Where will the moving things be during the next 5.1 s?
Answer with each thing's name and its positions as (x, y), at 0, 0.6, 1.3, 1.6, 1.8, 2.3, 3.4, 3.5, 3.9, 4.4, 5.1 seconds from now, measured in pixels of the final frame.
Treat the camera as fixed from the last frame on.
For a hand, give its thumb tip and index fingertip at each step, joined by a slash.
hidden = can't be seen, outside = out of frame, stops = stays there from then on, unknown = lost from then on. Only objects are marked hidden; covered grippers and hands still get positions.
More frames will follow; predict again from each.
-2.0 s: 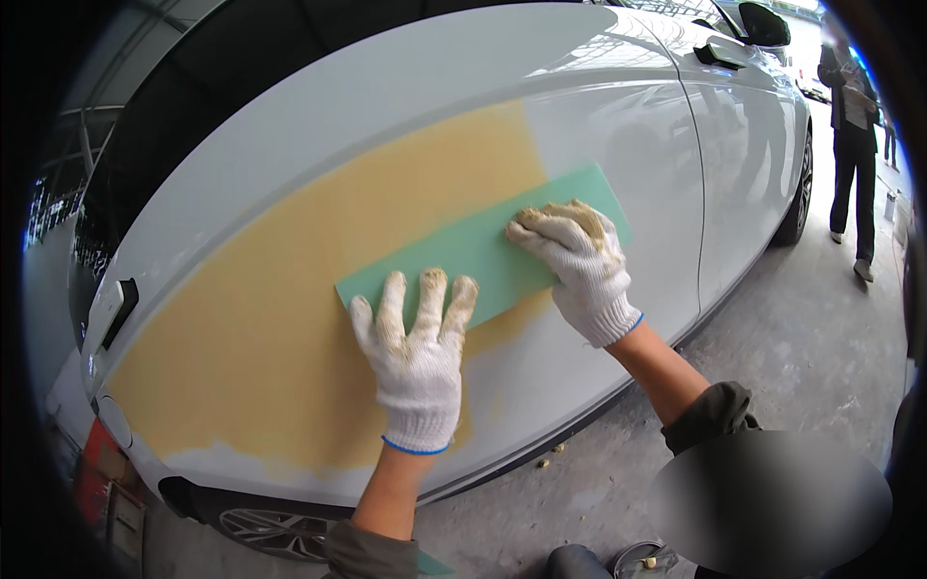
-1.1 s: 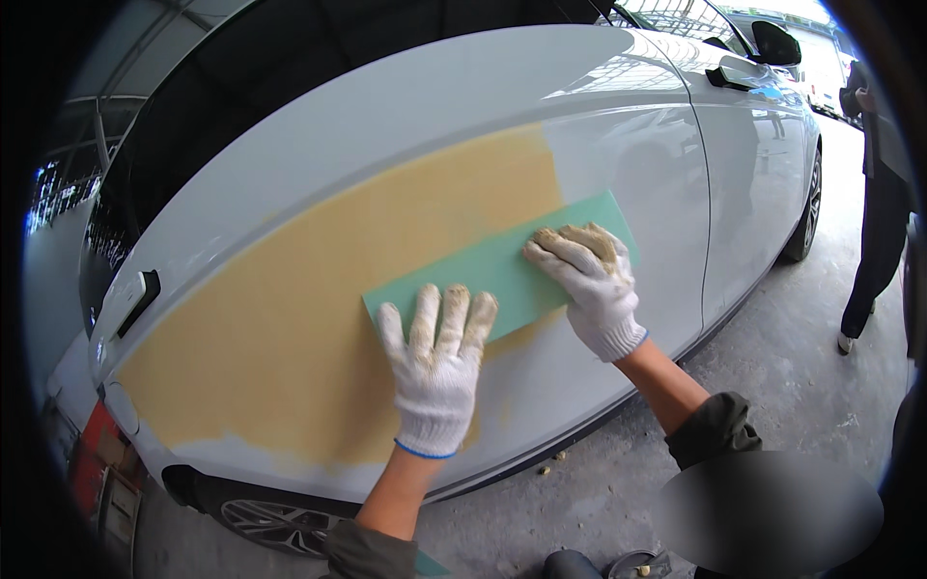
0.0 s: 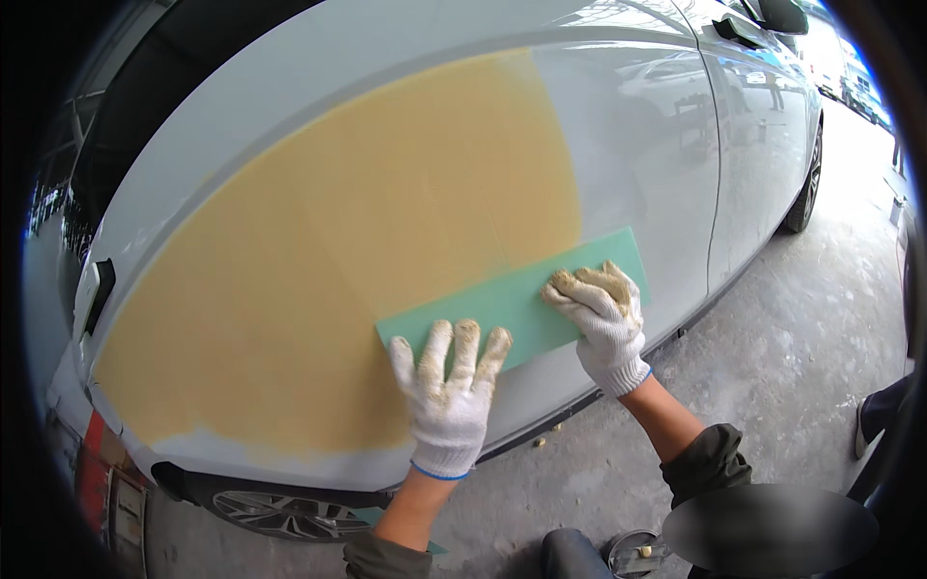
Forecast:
large green spreader: (514, 314) (537, 361) (527, 490) (523, 506) (525, 510) (515, 531) (473, 530) (474, 530) (470, 533) (467, 540) (505, 510)
metal scraper with putty blob: hidden hidden (651, 538) (650, 542) (651, 542) (685, 509) (464, 217) (464, 208) (465, 259) (649, 445) (641, 511)
left hand: (481, 363)/(499, 338) (585, 526)/(625, 508) (466, 550)/(481, 540) (458, 559)/(474, 551) (460, 559)/(474, 552) outside/(464, 578) outside outside outside outside (418, 564)/(439, 557)
right hand: (573, 312)/(551, 293) (604, 370)/(595, 348) (699, 516)/(699, 506) (653, 561)/(657, 561) (644, 556)/(647, 560) (704, 509)/(692, 502) (480, 249)/(457, 230) (478, 243)/(456, 224) (482, 304)/(459, 288) (661, 446)/(667, 435) (642, 513)/(649, 507)

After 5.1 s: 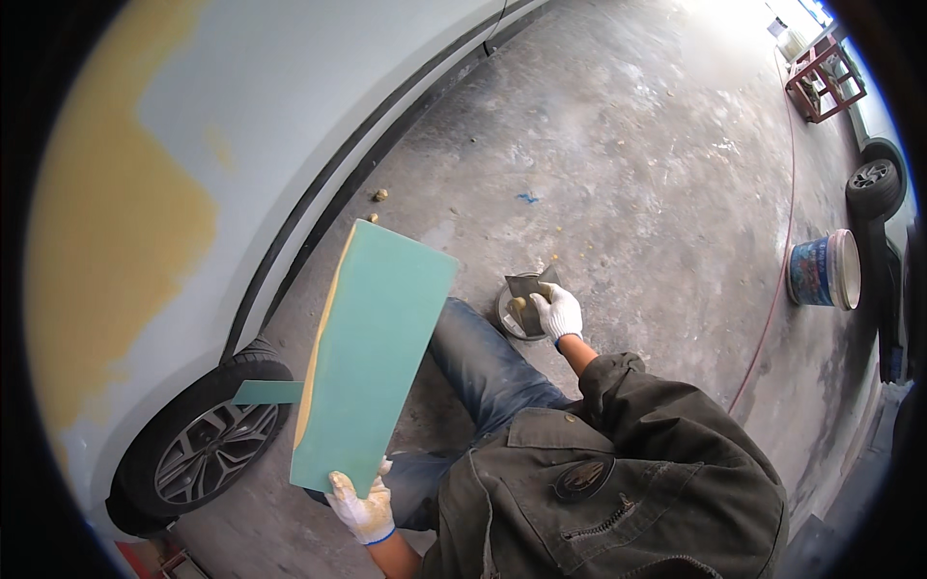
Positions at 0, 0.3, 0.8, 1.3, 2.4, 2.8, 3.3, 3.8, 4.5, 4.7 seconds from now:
large green spreader: (368, 358) (391, 341) (271, 183) hidden hidden hidden (163, 98) hidden hidden hidden
metal scraper with putty blob: (532, 295) (532, 315) stops
left hand: (322, 475)/(339, 450) (347, 457)/(357, 432) (493, 396)/(479, 348) unknown
right hand: (534, 295)/(539, 285) (531, 293)/(534, 269) (376, 183)/(348, 150) unknown

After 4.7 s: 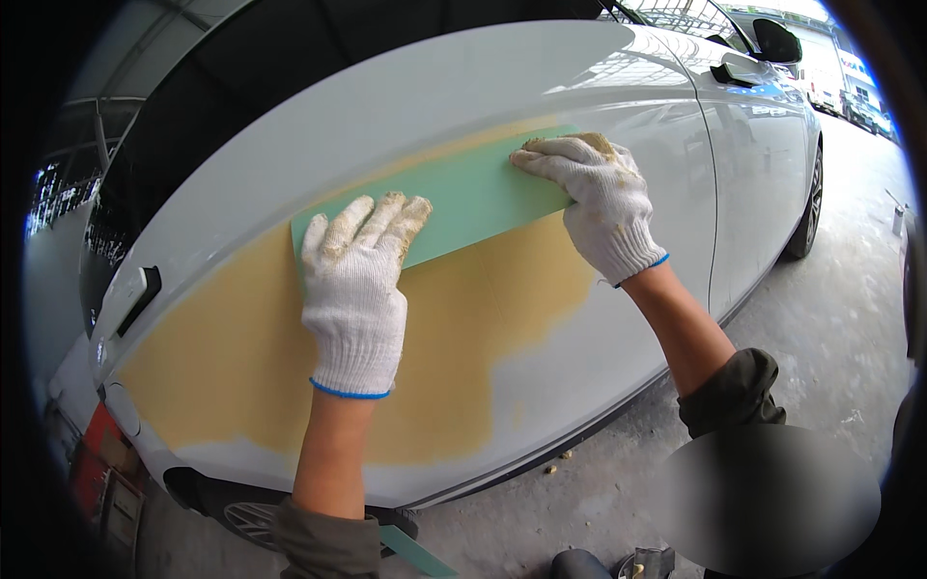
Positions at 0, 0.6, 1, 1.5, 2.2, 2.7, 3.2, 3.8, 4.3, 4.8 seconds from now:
large green spreader: (452, 206) (512, 351) (548, 362) (488, 416) (472, 418) (547, 405) (463, 270) (440, 197) (460, 274) (480, 332)
left hand: (382, 253)/(422, 209) (482, 384)/(494, 363) (451, 478)/(453, 444) (466, 539)/(459, 498) (451, 540)/(439, 508) (453, 478)/(468, 444) (396, 331)/(418, 279) (361, 253)/(398, 203) (421, 323)/(437, 292) (432, 376)/(452, 352)
right hand: (562, 184)/(535, 161) (601, 333)/(580, 318) (710, 297)/(750, 232) (579, 473)/(542, 469) (546, 470)/(546, 473) (688, 406)/(671, 395) (580, 237)/(551, 208) (543, 185)/(514, 159) (568, 255)/(537, 235) (583, 316)/(561, 293)

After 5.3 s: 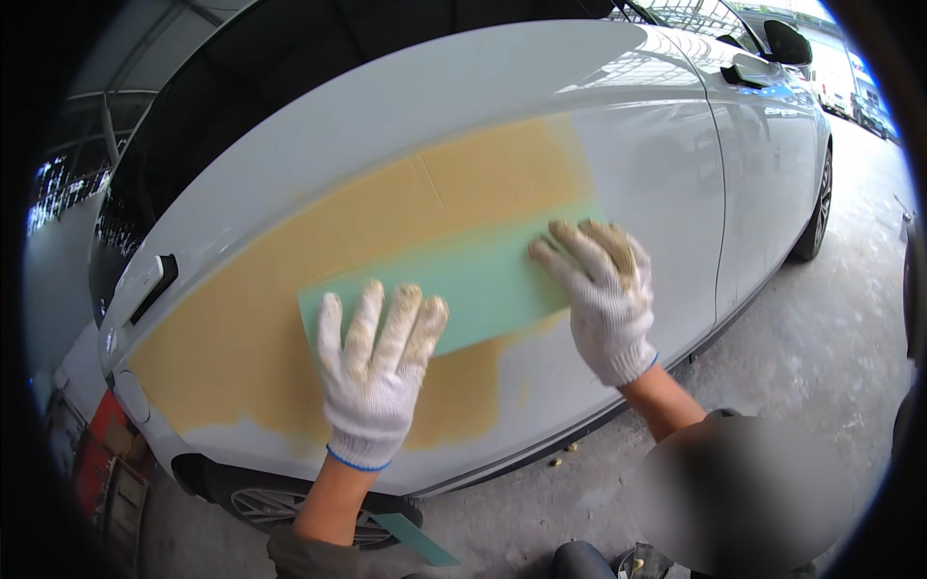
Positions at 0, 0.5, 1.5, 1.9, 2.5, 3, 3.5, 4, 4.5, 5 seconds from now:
large green spreader: (463, 287) (449, 193) (510, 345) (448, 225) (447, 201) (488, 285) (526, 374) (486, 446) (527, 524) (531, 523)
left hand: (403, 334)/(436, 304) (372, 250)/(418, 203) (477, 384)/(497, 365) (387, 284)/(412, 234) (375, 258)/(417, 211) (443, 340)/(464, 303) (496, 407)/(512, 382) (499, 559)/(490, 533) outside/(530, 568) outside/(531, 577)
right hand: (581, 276)/(548, 248) (553, 174)/(526, 149) (587, 333)/(572, 317) (568, 203)/(530, 178) (556, 177)/(528, 156) (587, 267)/(560, 249) (599, 361)/(582, 349) (755, 444)/(756, 417) (669, 556)/(672, 554) (685, 548)/(689, 548)

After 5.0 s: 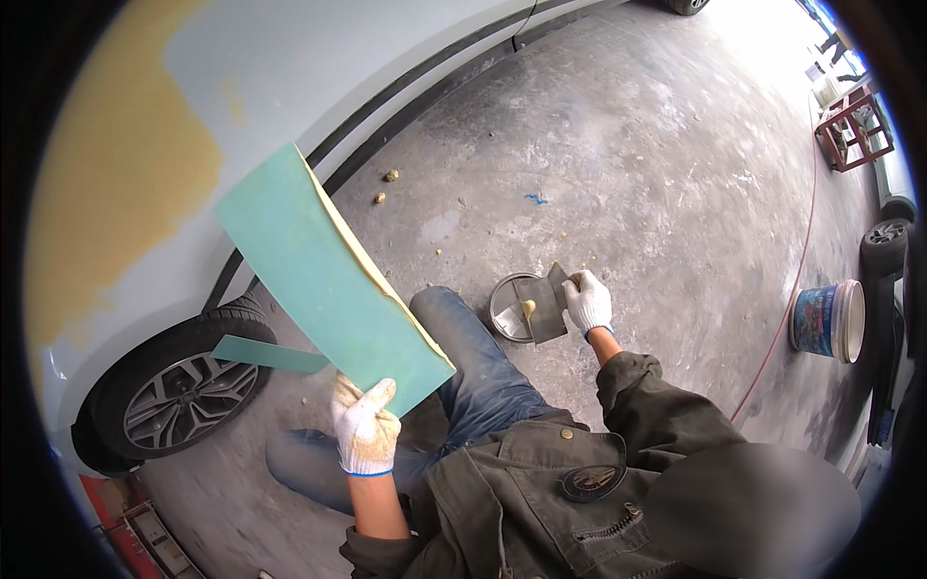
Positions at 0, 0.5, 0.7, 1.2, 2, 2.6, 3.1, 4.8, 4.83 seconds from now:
large green spreader: (330, 282) (334, 282) (332, 279) (314, 273) (313, 279) (307, 297) (309, 289) hidden hidden
plain metal scraper: (558, 287) (600, 273) (579, 276) (441, 302) (565, 264) (553, 302) (514, 284) hidden hidden
left hand: (387, 383)/(366, 361) (389, 380)/(368, 351) (388, 389)/(365, 350) (392, 396)/(366, 357) (394, 401)/(361, 364) (377, 405)/(348, 368) (380, 403)/(354, 368) unknown
right hand: (568, 282)/(573, 282) (620, 245)/(621, 241) (580, 241)/(581, 229) (479, 317)/(468, 296) (578, 243)/(574, 236) (576, 295)/(576, 293) (535, 276)/(536, 274) unknown

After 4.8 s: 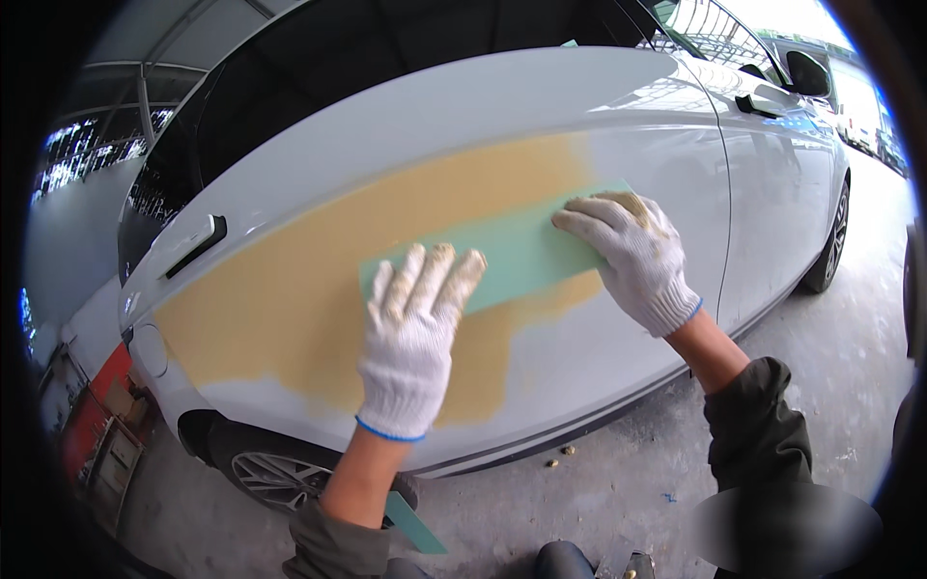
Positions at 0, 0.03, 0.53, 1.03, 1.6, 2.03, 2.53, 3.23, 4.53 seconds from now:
large green spreader: (504, 255) (501, 244) (482, 187) (479, 187) (483, 188) (497, 238) (523, 329) (486, 186) (541, 355)
left hand: (436, 315)/(480, 270) (432, 299)/(475, 255) (415, 229)/(451, 190) (408, 227)/(447, 191) (408, 229)/(449, 192) (443, 286)/(466, 252) (487, 365)/(507, 344) (419, 229)/(451, 193) (505, 399)/(519, 372)
right hand: (593, 243)/(572, 219) (589, 233)/(567, 209) (567, 184)/(540, 165) (561, 182)/(538, 164) (558, 179)/(544, 159) (574, 235)/(552, 215) (593, 333)/(573, 316) (561, 180)/(547, 158) (605, 352)/(584, 338)

